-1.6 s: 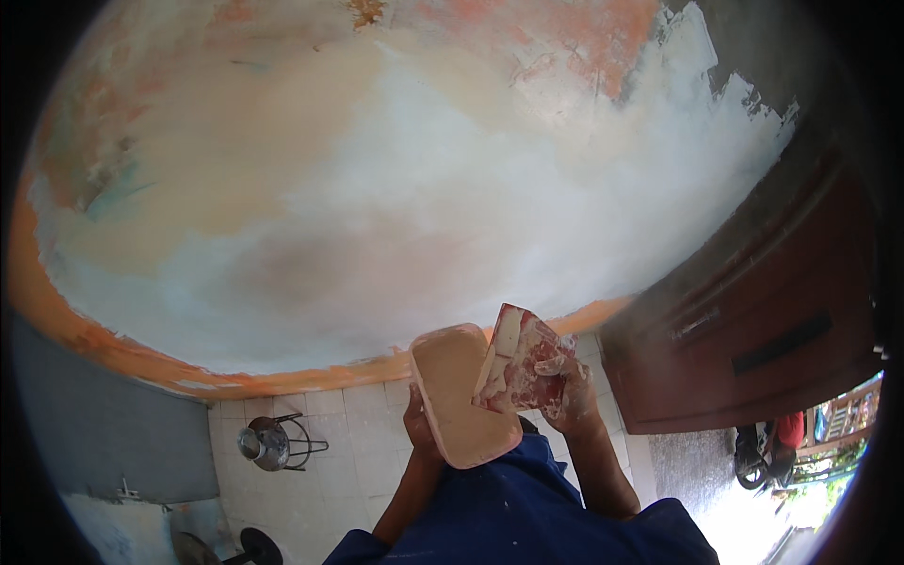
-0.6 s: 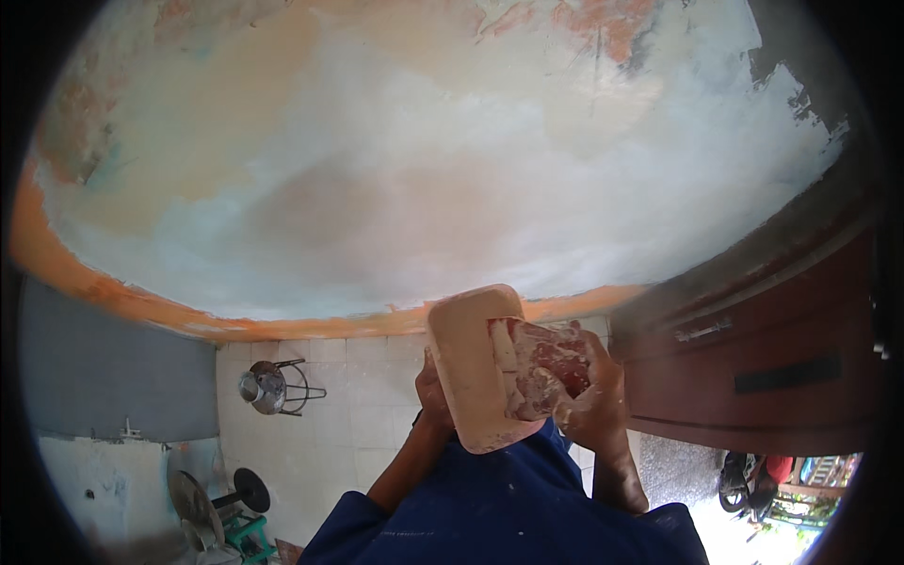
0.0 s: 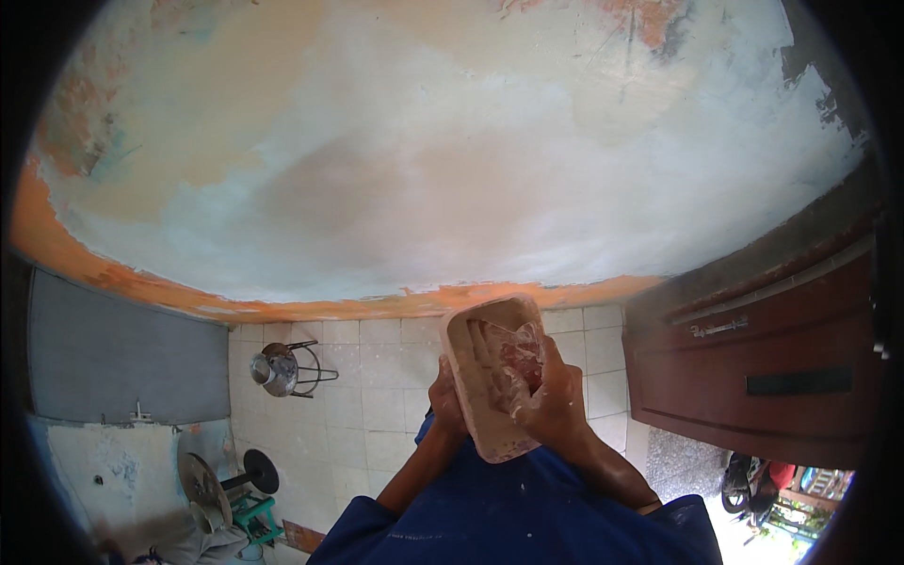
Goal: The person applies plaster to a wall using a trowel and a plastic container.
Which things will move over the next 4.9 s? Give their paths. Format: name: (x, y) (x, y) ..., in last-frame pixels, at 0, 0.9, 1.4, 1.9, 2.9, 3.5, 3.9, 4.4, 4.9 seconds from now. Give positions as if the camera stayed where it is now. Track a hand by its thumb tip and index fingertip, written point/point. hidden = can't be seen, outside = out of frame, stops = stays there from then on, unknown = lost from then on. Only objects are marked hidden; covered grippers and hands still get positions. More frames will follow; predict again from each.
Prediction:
pink plastic plaster container: (499, 379) (497, 386) (507, 388) (497, 375) (589, 283) (530, 284) (541, 287) (550, 273) (641, 225)
red plastic plaster scraper: (511, 359) (501, 371) (517, 374) (544, 372) (695, 144) outside (649, 1) outside (697, 133)
left hand: (434, 358)/(472, 335) (439, 361)/(475, 341) (451, 377)/(485, 349) (469, 360)/(478, 342) (529, 262)/(573, 250) (478, 278)/(509, 256) (479, 279)/(516, 254) (486, 261)/(527, 238) (558, 179)/(610, 160)
right hand: (514, 387)/(529, 329) (500, 384)/(508, 339) (519, 385)/(522, 350) (554, 375)/(556, 343) (722, 168)/(714, 137) (645, 27)/outside (650, 57)/outside unknown

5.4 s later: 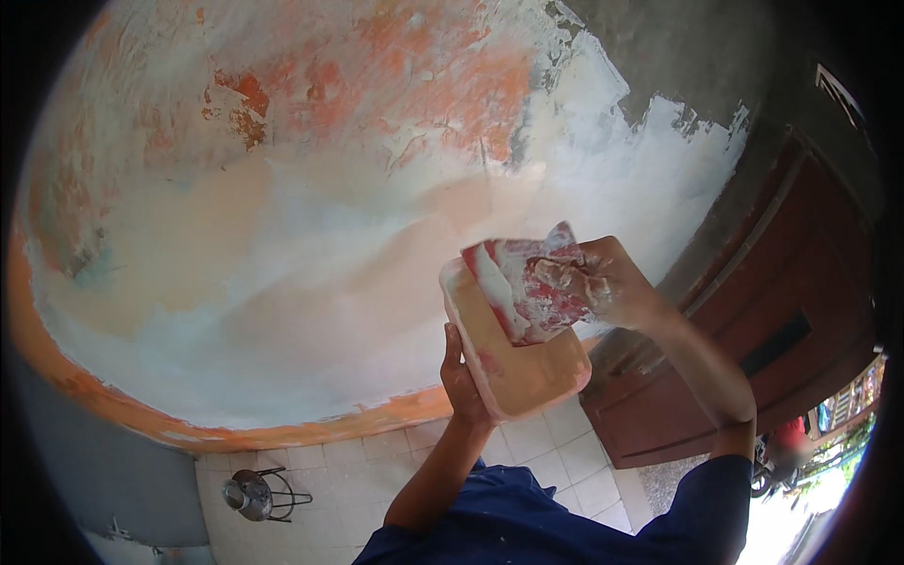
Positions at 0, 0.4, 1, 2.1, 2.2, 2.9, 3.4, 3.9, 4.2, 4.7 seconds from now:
pink plastic plaster container: (514, 342) (515, 344) (499, 334) (426, 362) (430, 366) (409, 387) (425, 381) (423, 384) (425, 382) (433, 383)
red plastic plaster scraper: (525, 285) (533, 272) outside (512, 73) (513, 101) (622, 3) (554, 2) (615, 22) (603, 37) (614, 0)
left hand: (449, 330)/(480, 304) (459, 335)/(480, 311) (446, 347)/(464, 313) (378, 378)/(408, 343) (380, 383)/(412, 345) (374, 402)/(395, 372) (397, 397)/(411, 369) (388, 404)/(405, 373) (401, 404)/(410, 377) (393, 405)/(419, 369)
right hand: (548, 268)/(535, 271) (551, 271)/(538, 264) (556, 34)/(542, 7) (514, 114)/(495, 73) (515, 132)/(500, 92) (628, 10)/outside (544, 33)/(538, 1) (624, 51)/(616, 16) (592, 62)/(589, 37) (623, 34)/(619, 5)

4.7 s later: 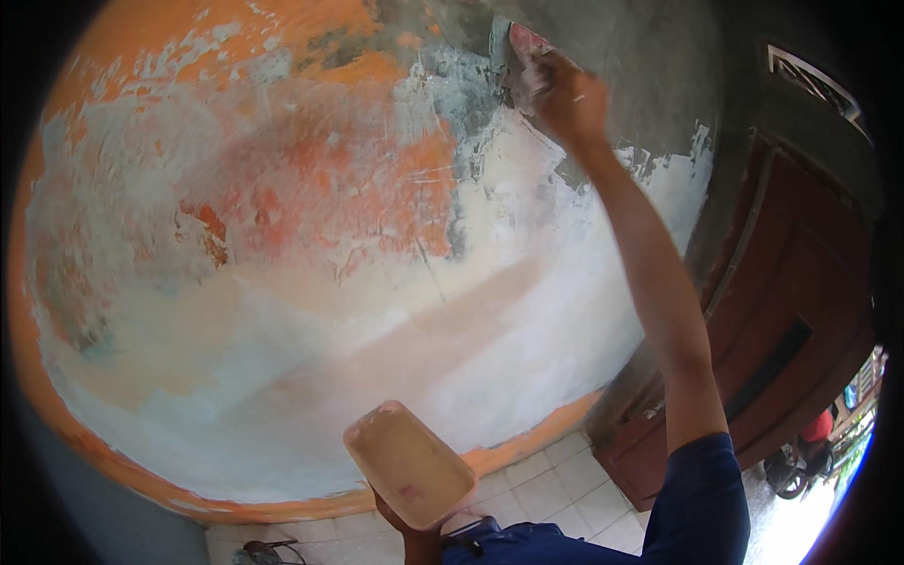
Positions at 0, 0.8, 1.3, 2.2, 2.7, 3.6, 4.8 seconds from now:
pink plastic plaster container: (411, 463) (395, 468) (393, 475) (398, 473) (392, 473) (372, 491) (367, 496)
red plastic plaster scraper: (530, 59) (456, 163) (465, 78) (556, 41) (493, 80) (547, 26) (439, 202)
left hand: (374, 485)/(398, 451) (365, 493)/(385, 460) (368, 489)/(384, 463) (363, 495)/(383, 462) (365, 497)/(379, 465) (344, 515)/(352, 484) (344, 518)/(347, 488)
right hand: (545, 93)/(535, 63) (453, 195)/(442, 164) (440, 118)/(441, 90) (561, 72)/(557, 52) (488, 94)/(483, 75) (553, 48)/(550, 26) (451, 212)/(435, 184)

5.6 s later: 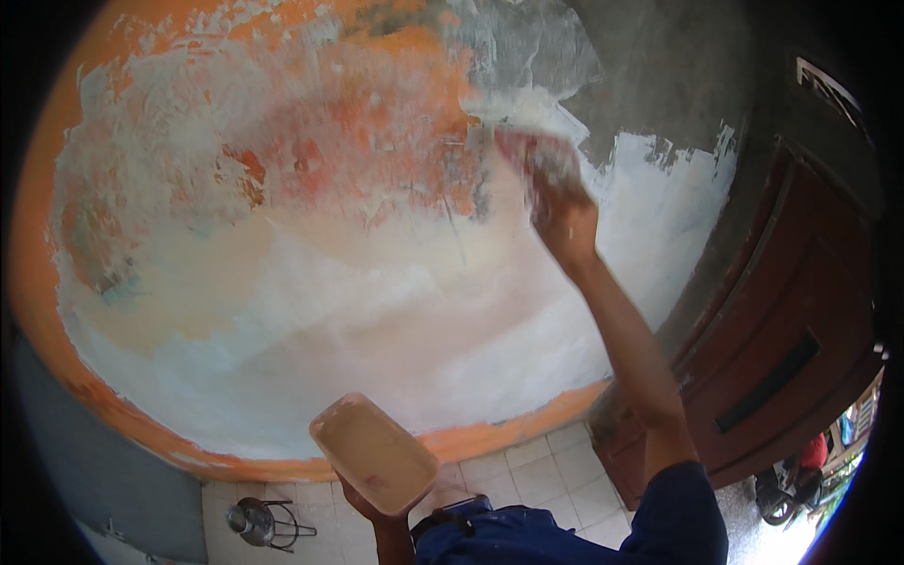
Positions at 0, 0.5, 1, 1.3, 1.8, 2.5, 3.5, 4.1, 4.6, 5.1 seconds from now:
pink plastic plaster container: (373, 455) (376, 457) (379, 454) (378, 447) (371, 444) (379, 448) (398, 465) stops
red plastic plaster scraper: (538, 161) (531, 229) (518, 42) (526, 60) (468, 112) (523, 207) (528, 322) (495, 237) (501, 313) (476, 307)
left hand: (343, 471)/(362, 443) (341, 473)/(359, 445) (349, 466)/(371, 438) (343, 465)/(361, 437) (341, 457)/(361, 430) (346, 457)/(368, 433) (360, 476)/(379, 452) (370, 476)/(373, 453) (359, 476)/(377, 451) (359, 484)/(377, 459)
right hand: (542, 197)/(529, 162) (542, 244)/(523, 215) (525, 68)/(522, 48) (526, 74)/(515, 44) (469, 128)/(449, 105) (526, 242)/(513, 218) (547, 330)/(542, 316) (488, 273)/(483, 235) (495, 325)/(494, 297) (475, 334)/(465, 308)

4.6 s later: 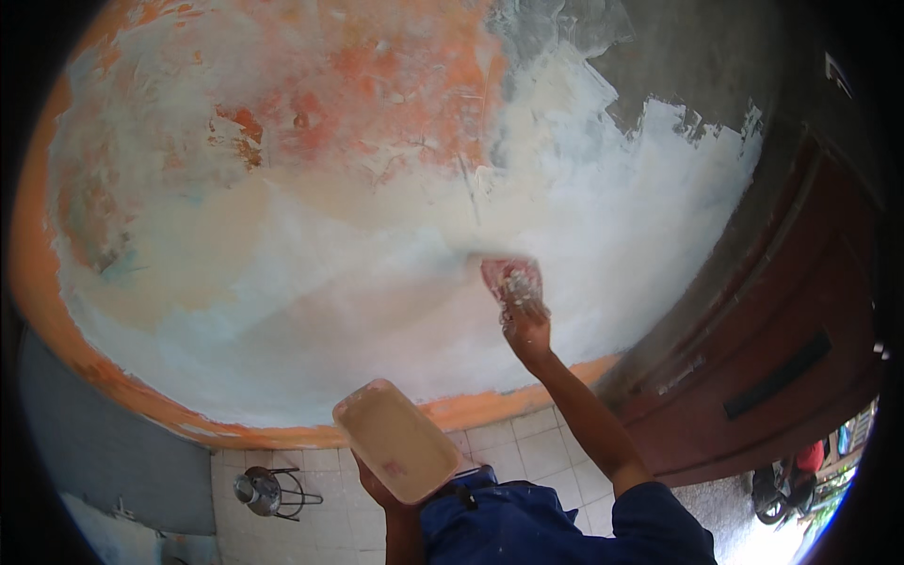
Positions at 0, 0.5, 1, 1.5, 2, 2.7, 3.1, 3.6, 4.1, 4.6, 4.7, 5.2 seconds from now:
pink plastic plaster container: (398, 441) (398, 444) (411, 448) (400, 454) (409, 444) (432, 446) (427, 448) (413, 450) (424, 448) (408, 454) (412, 453) (404, 458)
red plastic plaster scraper: (513, 282) (486, 276) (520, 196) (508, 313) (537, 218) (556, 363) (549, 211) (504, 332) (493, 229) (528, 220) (507, 208) (522, 208)
left hand: (361, 453)/(380, 426) (361, 460)/(380, 434) (367, 457)/(388, 432) (358, 464)/(380, 436) (369, 453)/(389, 431) (387, 452)/(404, 433) (380, 457)/(400, 435) (370, 460)/(388, 437) (377, 459)/(398, 434) (375, 461)/(386, 443) (374, 463)/(389, 440) (368, 465)/(380, 447)
right hand: (505, 295)/(506, 266) (484, 304)/(474, 277) (508, 244)/(505, 204) (511, 327)/(507, 306) (532, 253)/(523, 219) (573, 369)/(572, 350) (543, 248)/(544, 212) (506, 342)/(497, 318) (488, 266)/(481, 236) (520, 253)/(518, 222) (502, 240)/(498, 207) (522, 245)/(513, 213)

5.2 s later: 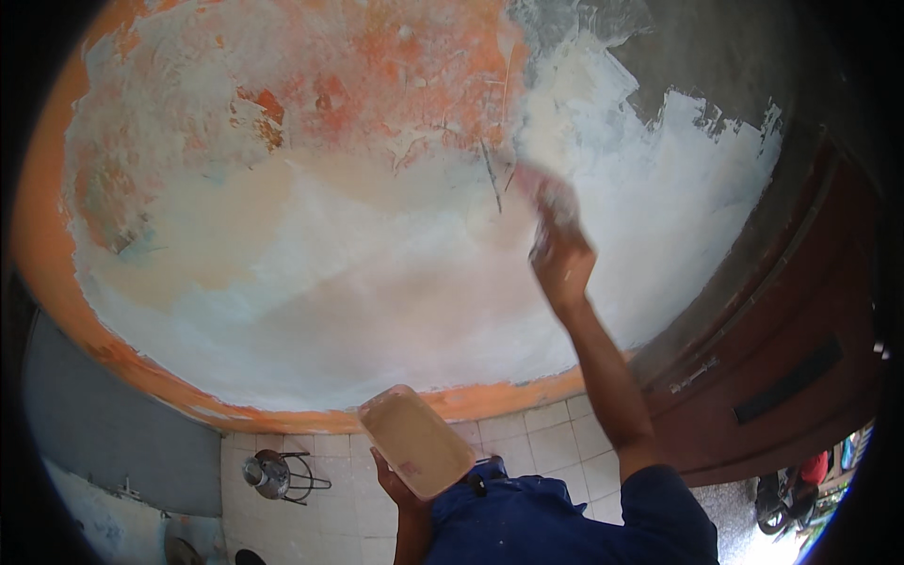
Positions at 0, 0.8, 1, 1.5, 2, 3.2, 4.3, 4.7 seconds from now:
pink plastic plaster container: (417, 442) (410, 439) (411, 436) (411, 434) (396, 435) (365, 434) (377, 438) (375, 435)
red plastic plaster scraper: (545, 194) (529, 155) (491, 246) (484, 163) (501, 128) (504, 187) (555, 187) (549, 151)
left hand: (380, 448)/(393, 429) (374, 448)/(388, 428) (376, 445)/(391, 426) (374, 446)/(387, 423) (357, 443)/(378, 418) (325, 441)/(348, 417) (338, 444)/(360, 421) (335, 443)/(357, 421)
right hand: (545, 231)/(536, 199) (526, 198)/(518, 160) (489, 269)/(482, 245) (474, 205)/(467, 165) (510, 174)/(495, 130) (512, 198)/(484, 172) (554, 209)/(545, 195) (554, 187)/(542, 165)

